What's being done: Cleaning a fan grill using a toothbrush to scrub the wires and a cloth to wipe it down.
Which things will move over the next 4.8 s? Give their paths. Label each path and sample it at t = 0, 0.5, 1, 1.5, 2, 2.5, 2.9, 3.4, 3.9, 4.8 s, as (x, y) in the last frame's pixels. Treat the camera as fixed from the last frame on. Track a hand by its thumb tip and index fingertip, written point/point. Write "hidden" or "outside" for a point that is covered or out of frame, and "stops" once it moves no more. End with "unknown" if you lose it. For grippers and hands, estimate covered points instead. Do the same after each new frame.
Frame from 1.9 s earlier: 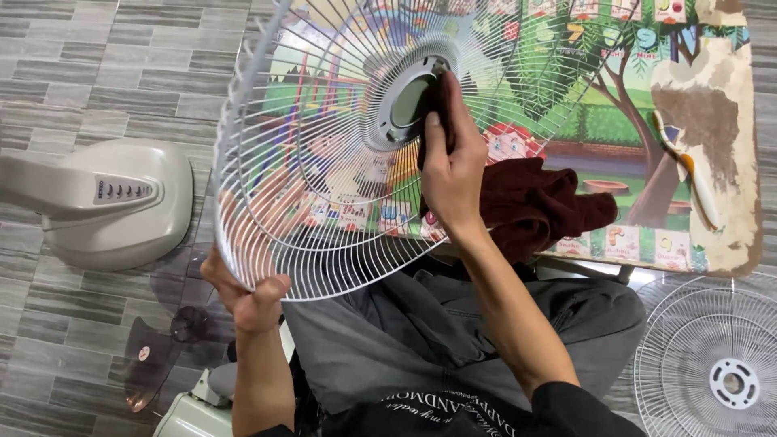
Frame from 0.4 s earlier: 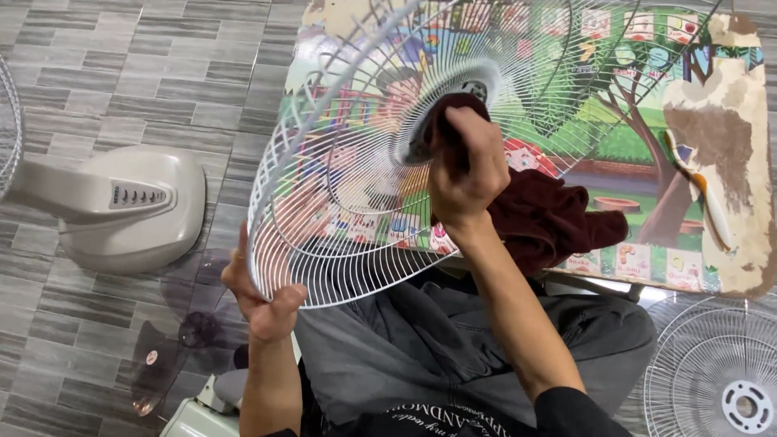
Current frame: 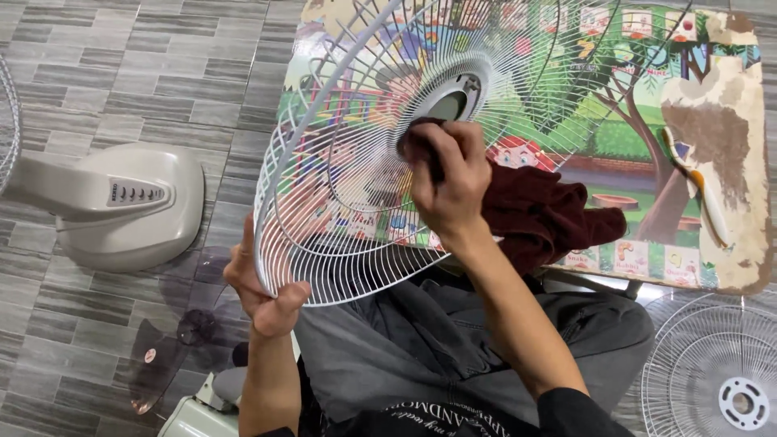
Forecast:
white wire fan grill with solid centre cap: (435, 107) (431, 108) (414, 108) (401, 109) (413, 125) (426, 135) (431, 133) (440, 128) (444, 127) (446, 134)
dark maroon cloth: (534, 209) (529, 209) (523, 204) (538, 179) (545, 207) (552, 199) (528, 203) (528, 200) (530, 195) (552, 206)
left hand: (312, 290)/(261, 201) (311, 285)/(257, 199) (281, 266)/(247, 243) (281, 230)/(246, 187) (303, 207)/(289, 169) (324, 207)/(312, 164) (326, 207)/(319, 171) (333, 209)/(322, 173) (335, 215)/(320, 178) (340, 215)/(325, 176)
right hand: (424, 142)/(417, 123) (435, 118)/(438, 87) (504, 135)/(514, 128) (588, 141)/(569, 122) (449, 216)/(442, 200) (474, 175)/(461, 159) (449, 227)/(430, 206) (449, 205)/(439, 176) (445, 196)/(437, 166) (469, 222)/(458, 196)

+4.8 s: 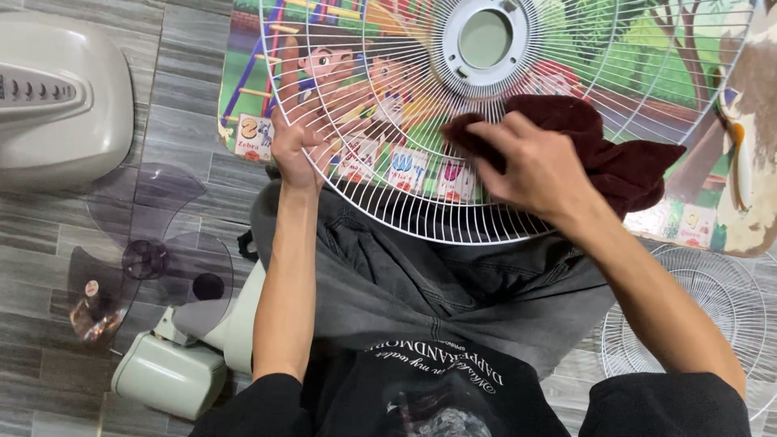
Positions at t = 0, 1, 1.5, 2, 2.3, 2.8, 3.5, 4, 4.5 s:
dark maroon cloth: (585, 155) (579, 165) (575, 165) (569, 159) (569, 158) (568, 163) (570, 158) stops
right hand: (477, 158)/(471, 125) (451, 150)/(438, 116) (458, 153)/(444, 116) (448, 115)/(446, 61) (461, 144)/(444, 94) (457, 143)/(448, 97) (457, 133)/(450, 84) (446, 112)/(441, 67) (537, 64)/(556, 18)

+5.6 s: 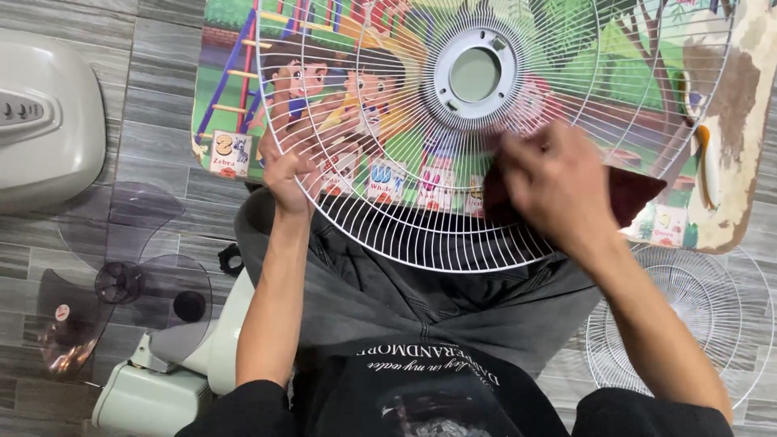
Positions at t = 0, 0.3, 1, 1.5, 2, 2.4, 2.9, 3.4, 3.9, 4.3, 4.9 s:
white wire fan grill with solid centre cap: (475, 74) (473, 79) (473, 71) (472, 73) (473, 71) (472, 72) (470, 68) (464, 68) (470, 69) (468, 59) (469, 61)
dark maroon cloth: (571, 194) (556, 184) (544, 182) (546, 183) (542, 180) (543, 180) (544, 176) (542, 174) (550, 176) (545, 162) (546, 171)
left hand: (307, 171)/(283, 110) (308, 175)/(288, 118) (309, 169)/(275, 117) (306, 176)/(278, 111) (308, 175)/(278, 112) (310, 179)/(276, 112) (309, 176)/(271, 116) (308, 175)/(279, 84) (310, 179)/(279, 117) (312, 179)/(278, 114) (314, 177)/(282, 110)
right hand: (504, 158)/(501, 138) (529, 122)/(531, 116) (428, 173)/(416, 150) (433, 165)/(425, 129) (418, 175)/(407, 143) (427, 148)/(422, 110) (434, 160)/(420, 128) (428, 163)/(414, 129) (433, 141)/(427, 110) (427, 101)/(433, 95) (427, 95)/(428, 92)

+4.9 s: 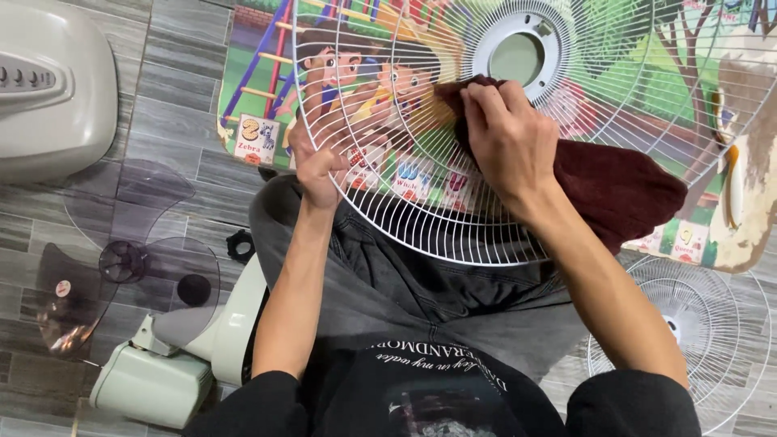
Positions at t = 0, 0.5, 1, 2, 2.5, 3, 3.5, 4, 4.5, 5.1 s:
white wire fan grill with solid centre cap: (516, 61) (516, 61) (516, 62) (522, 58) (515, 58) (516, 62) (518, 59) (525, 59) (526, 58) (532, 63)
dark maroon cloth: (583, 180) (561, 183) (574, 187) (571, 178) (575, 181) (556, 179) (592, 199) (549, 172) (552, 166) (528, 161)
left hand: (341, 165)/(317, 93) (343, 167)/(320, 92) (349, 167)/(321, 95) (349, 164)/(322, 103) (345, 164)/(322, 90) (346, 168)/(320, 98) (345, 165)/(313, 95) (348, 166)/(323, 100) (348, 166)/(323, 89) (356, 166)/(336, 86)
right hand: (467, 92)/(468, 88) (424, 123)/(430, 124) (430, 99)/(437, 102) (428, 91)/(430, 90) (446, 76)/(449, 71) (399, 120)/(416, 90) (527, 151)/(530, 144) (410, 127)/(411, 106) (414, 123)/(457, 76) (360, 143)/(397, 76)

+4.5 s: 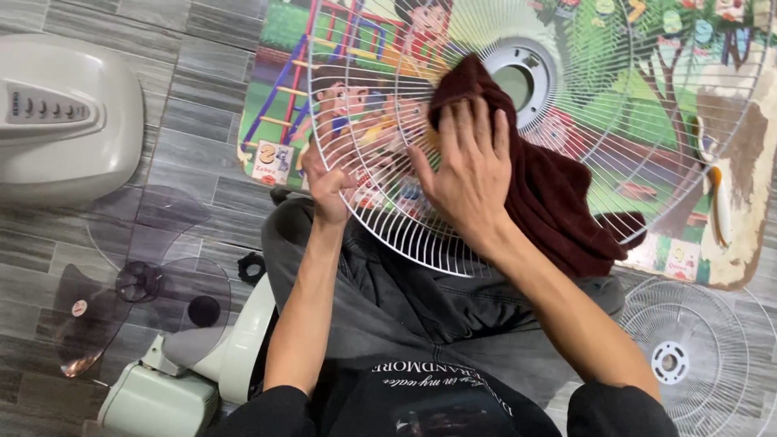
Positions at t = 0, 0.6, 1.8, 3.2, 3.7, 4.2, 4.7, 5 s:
dark maroon cloth: (534, 182) (512, 177) (544, 185) (526, 185) (528, 181) (528, 177) (528, 178) (516, 193)
left hand: (350, 184)/(329, 116) (357, 184)/(341, 113) (347, 182)/(333, 114) (351, 181)/(329, 98) (353, 177)/(342, 105) (351, 175)/(335, 101) (352, 176)/(341, 99) (350, 176)/(339, 106)
right hand: (409, 145)/(447, 104) (361, 162)/(394, 104) (419, 134)/(461, 86) (461, 91)/(460, 79) (422, 99)/(421, 54) (433, 92)/(419, 47) (429, 96)/(420, 53) (464, 101)/(460, 69)

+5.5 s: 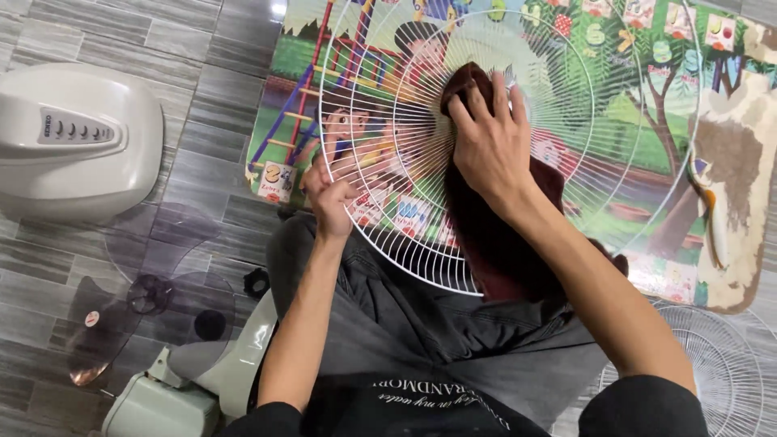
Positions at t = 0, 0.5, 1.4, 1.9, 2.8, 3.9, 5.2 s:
white wire fan grill with solid centre cap: (495, 118) (496, 125) (494, 130) (499, 137) (497, 137) (504, 147) (506, 155)
dark maroon cloth: (504, 212) (513, 205) (592, 171) (536, 177) (532, 193) (532, 194) (528, 222)
left hand: (350, 190)/(341, 149) (350, 194)/(347, 134) (350, 195)/(345, 128) (350, 200)/(346, 127) (348, 193)/(342, 127) (349, 200)/(346, 131) (348, 200)/(344, 135)
right hand: (457, 121)/(457, 99) (483, 88)/(475, 69) (728, 81)/(706, 61) (492, 62)/(483, 41) (474, 112)/(466, 89) (472, 108)/(473, 71) (519, 117)/(522, 110)

